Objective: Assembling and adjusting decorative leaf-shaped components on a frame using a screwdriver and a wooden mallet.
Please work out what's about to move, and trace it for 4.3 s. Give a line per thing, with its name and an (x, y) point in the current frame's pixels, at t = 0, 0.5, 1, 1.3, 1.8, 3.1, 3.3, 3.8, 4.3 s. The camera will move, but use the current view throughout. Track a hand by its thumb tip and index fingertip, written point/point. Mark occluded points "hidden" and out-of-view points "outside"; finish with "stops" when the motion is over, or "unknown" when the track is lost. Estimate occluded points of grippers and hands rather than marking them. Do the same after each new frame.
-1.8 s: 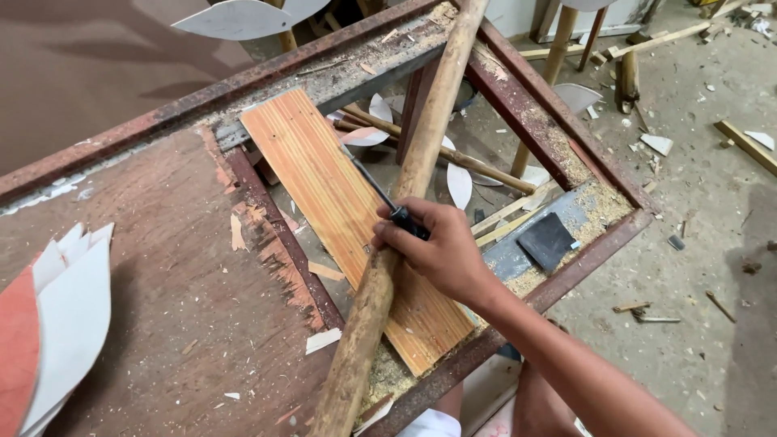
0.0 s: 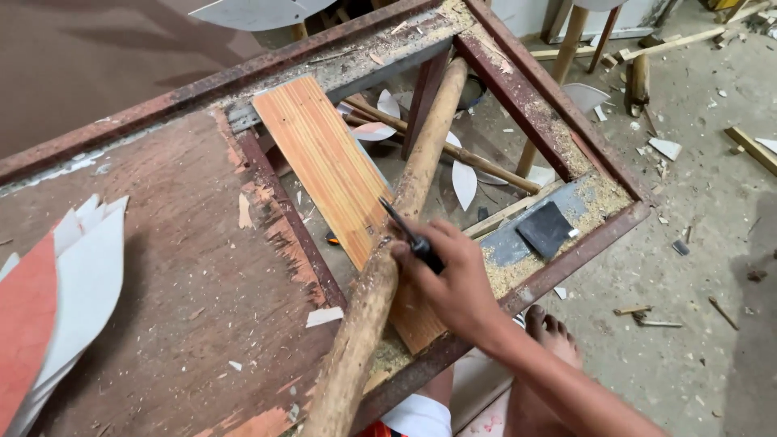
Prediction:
black-handled screwdriver: (410, 235) (410, 257) (418, 245) (553, 126) (565, 61) (533, 26) (552, 36) (480, 79) (485, 117)
long round wooden pole: (388, 249) (395, 240) (403, 225) (407, 212) (416, 174) (378, 234) (380, 228) (399, 217) (412, 223)
right hand: (396, 249)/(390, 224) (393, 268)/(387, 234) (411, 263)/(409, 231) (569, 154)/(562, 126) (573, 62)/(574, 52) (525, 21)/(546, 20) outside (446, 139)/(479, 90) (450, 162)/(487, 139)

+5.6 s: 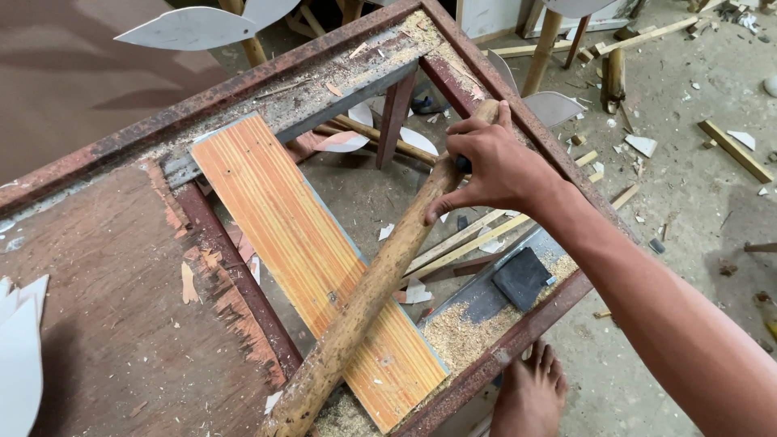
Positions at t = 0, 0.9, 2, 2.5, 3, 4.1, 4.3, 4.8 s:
black-handled screwdriver: (463, 163) (461, 166) (459, 192) (459, 219) (467, 212) (463, 206) (462, 209) (465, 218)
long round wooden pole: (386, 267) (391, 266) (381, 260) (385, 259) (392, 250) (389, 252) (387, 251) (394, 242)
left hand: (547, 401)/(564, 365) (564, 381)/(559, 357) (563, 383)/(558, 357) unknown
right hand: (429, 216)/(463, 183) (428, 221)/(464, 187) (410, 211)/(462, 204) (419, 209)/(456, 253) (425, 200)/(453, 235) (422, 204)/(428, 219) (420, 203)/(429, 221) (428, 211)/(456, 239)

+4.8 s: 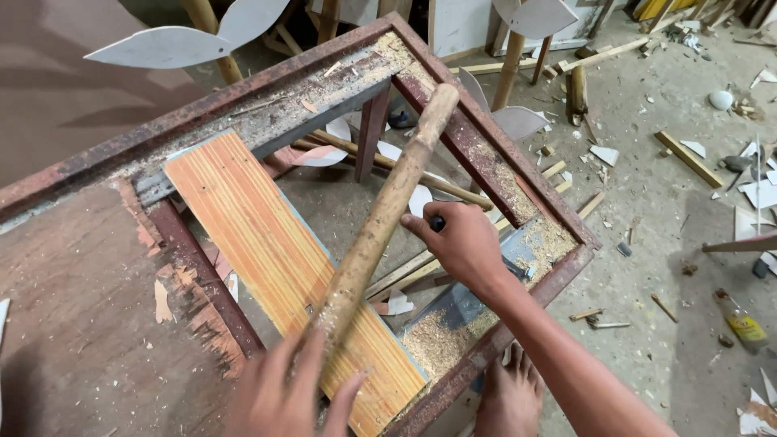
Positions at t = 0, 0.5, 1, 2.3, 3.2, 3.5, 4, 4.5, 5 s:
black-handled screwdriver: (436, 223) (463, 208) (468, 200) (484, 219) (470, 229) (465, 231) (450, 225) (443, 218) (434, 219)
long round wooden pole: (368, 249) (374, 234) (392, 223) (397, 220) stops
left hand: (437, 369)/(419, 315) (397, 248)/(363, 249) (416, 231)/(381, 248) (414, 216)/(401, 198) (416, 221)/(398, 197) (419, 225)/(399, 197) (415, 218)/(397, 190) (413, 219)/(392, 186) (415, 227)/(397, 194)
right hand: (399, 217)/(427, 244) (427, 209)/(441, 223) (515, 151)/(506, 180) (482, 232)/(477, 210) (472, 241)/(450, 223) (473, 236)/(451, 224) (461, 233)/(445, 230) (479, 237)/(445, 219) (489, 246)/(460, 232)

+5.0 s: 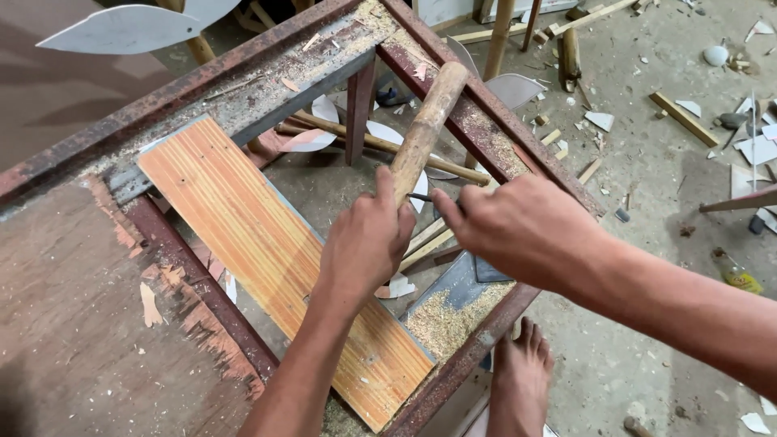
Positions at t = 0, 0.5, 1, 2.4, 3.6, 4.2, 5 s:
black-handled screwdriver: (427, 198) (425, 197) (425, 199) (418, 196) (574, 226) (468, 311) hidden
long round wooden pole: (393, 200) (393, 199) (393, 197) (390, 201) (379, 213) (380, 219) (340, 296)
left hand: (407, 208)/(386, 175) (405, 210)/(385, 174) (409, 211)/(385, 176) (408, 213)/(384, 179) (409, 215)/(390, 179) (410, 212)/(396, 186) (397, 227)/(387, 179)
right hand: (487, 223)/(455, 210) (487, 216)/(458, 205) (467, 224)/(446, 211) (453, 206)/(448, 217) (567, 239)/(568, 247) (488, 313)/(468, 299) outside

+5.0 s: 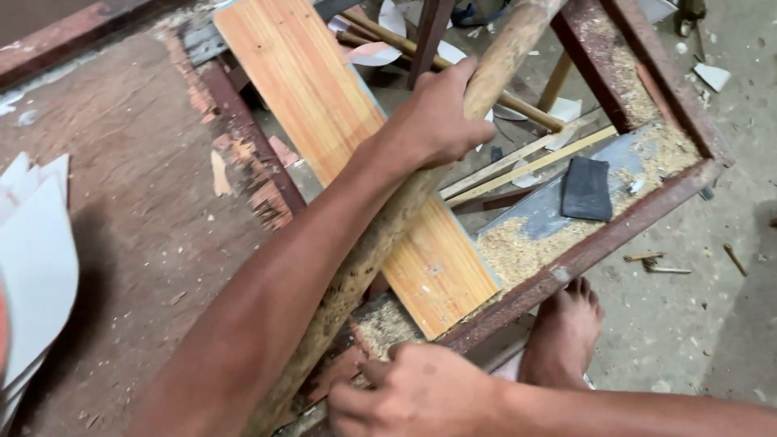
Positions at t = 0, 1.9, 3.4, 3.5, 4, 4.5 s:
long round wooden pole: (407, 200) (421, 185) (469, 116) (468, 116) (465, 118) (454, 143)
left hand: (488, 129)/(483, 74) (496, 125)/(497, 95) (498, 113)/(476, 75) (495, 111)/(473, 73) (499, 119)/(486, 86) (500, 84)/(504, 78)

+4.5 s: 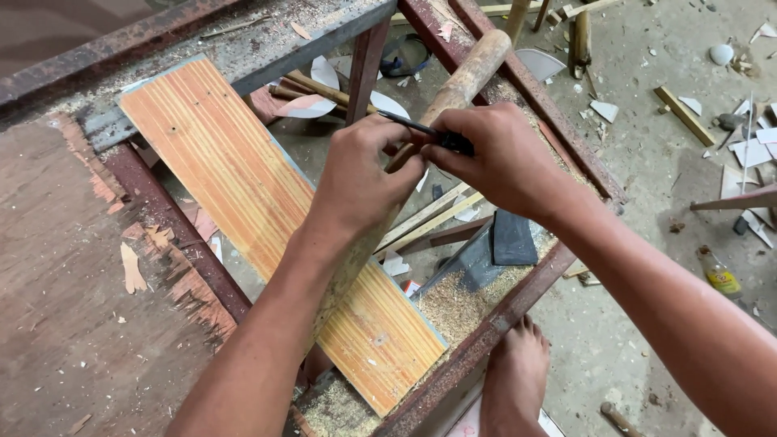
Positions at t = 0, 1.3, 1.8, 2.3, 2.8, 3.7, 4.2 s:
black-handled screwdriver: (437, 136) (431, 131) (436, 124) (488, 132) (498, 132) (476, 82) hidden
left hand: (421, 158)/(425, 150) (404, 151)/(420, 147) (422, 153)/(420, 147) stops
right hand: (430, 155)/(433, 152) (416, 148)/(429, 147) (407, 151)/(429, 158) (508, 144)/(482, 123) (513, 141)/(487, 124) (515, 80)/(478, 54) unknown

